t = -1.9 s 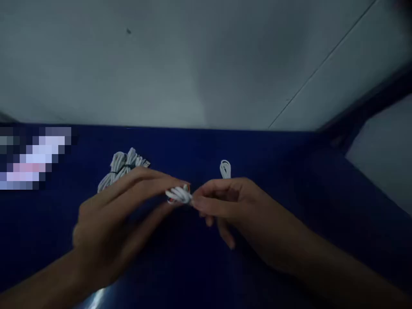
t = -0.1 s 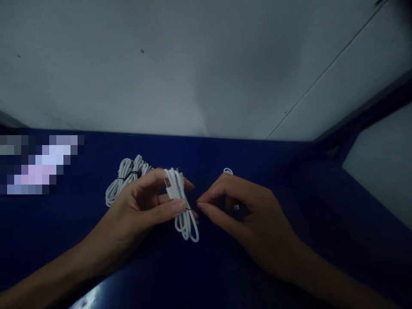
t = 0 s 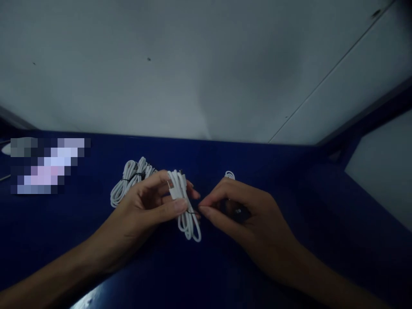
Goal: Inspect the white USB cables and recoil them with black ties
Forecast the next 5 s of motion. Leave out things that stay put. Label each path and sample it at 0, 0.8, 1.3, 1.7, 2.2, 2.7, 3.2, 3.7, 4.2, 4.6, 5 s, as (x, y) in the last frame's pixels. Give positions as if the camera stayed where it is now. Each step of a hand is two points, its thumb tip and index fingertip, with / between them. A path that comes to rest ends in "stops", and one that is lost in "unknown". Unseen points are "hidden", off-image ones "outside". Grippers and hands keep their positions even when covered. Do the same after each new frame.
white USB cable: (184, 206) (174, 195) (193, 209) (195, 205) (193, 198) (199, 200) (198, 195) (197, 201) (198, 205) (203, 208) (204, 208)
black twist tie: (194, 212) (197, 202) hidden hidden hidden hidden hidden hidden hidden hidden hidden
left hand: (192, 199)/(191, 190) (178, 177)/(183, 180) (197, 206)/(203, 187) (195, 197)/(195, 182) (185, 184)/(186, 185) (192, 189)/(194, 184) (187, 191)/(194, 184) (194, 198)/(198, 192) (196, 194)/(190, 200) (196, 195)/(201, 197) (198, 198)/(202, 199)
right hand: (203, 208)/(202, 214) (206, 203)/(201, 205) (202, 190)/(191, 199) (202, 192)/(209, 205) (206, 182)/(211, 206) (217, 177)/(204, 193) (235, 168)/(220, 193) (207, 191)/(201, 219) (207, 188)/(187, 198) (207, 185)/(205, 219) (208, 189)/(201, 216)

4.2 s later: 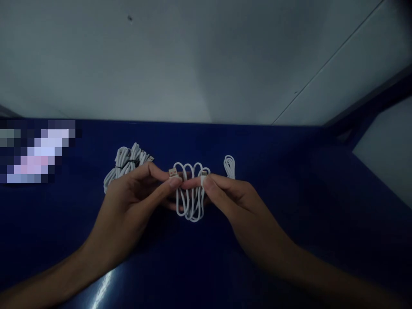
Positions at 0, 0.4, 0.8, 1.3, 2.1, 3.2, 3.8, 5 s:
white USB cable: (191, 193) (197, 196) (198, 196) (195, 199) (197, 201) stops
left hand: (188, 180)/(182, 188) (188, 182)/(195, 183) (191, 186)/(196, 185) (192, 185)/(192, 204) (191, 190)/(194, 203) (188, 189)/(194, 201) (187, 191)/(195, 204) (190, 189)/(197, 203)
right hand: (201, 174)/(178, 185) (201, 170)/(198, 208) (203, 175)/(195, 205) (199, 176)/(191, 210) (198, 177)/(194, 214) stops

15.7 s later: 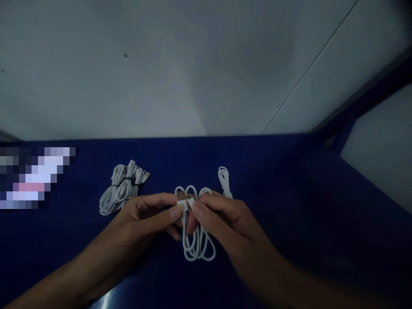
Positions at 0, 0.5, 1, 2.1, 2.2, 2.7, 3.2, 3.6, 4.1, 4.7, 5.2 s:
white USB cable: (196, 226) (194, 235) (195, 238) (194, 231) stops
left hand: (187, 207)/(192, 218) (188, 211)/(185, 224) (190, 211)/(194, 225) (188, 211)/(183, 226) (188, 212)/(181, 227) (187, 211)/(183, 225) stops
right hand: (190, 201)/(189, 237) (179, 221)/(197, 242) (182, 217)/(209, 246) (192, 202)/(193, 235) (190, 204)/(193, 236) (188, 209)/(192, 237) (189, 212)/(193, 243) (188, 212)/(193, 244) stops

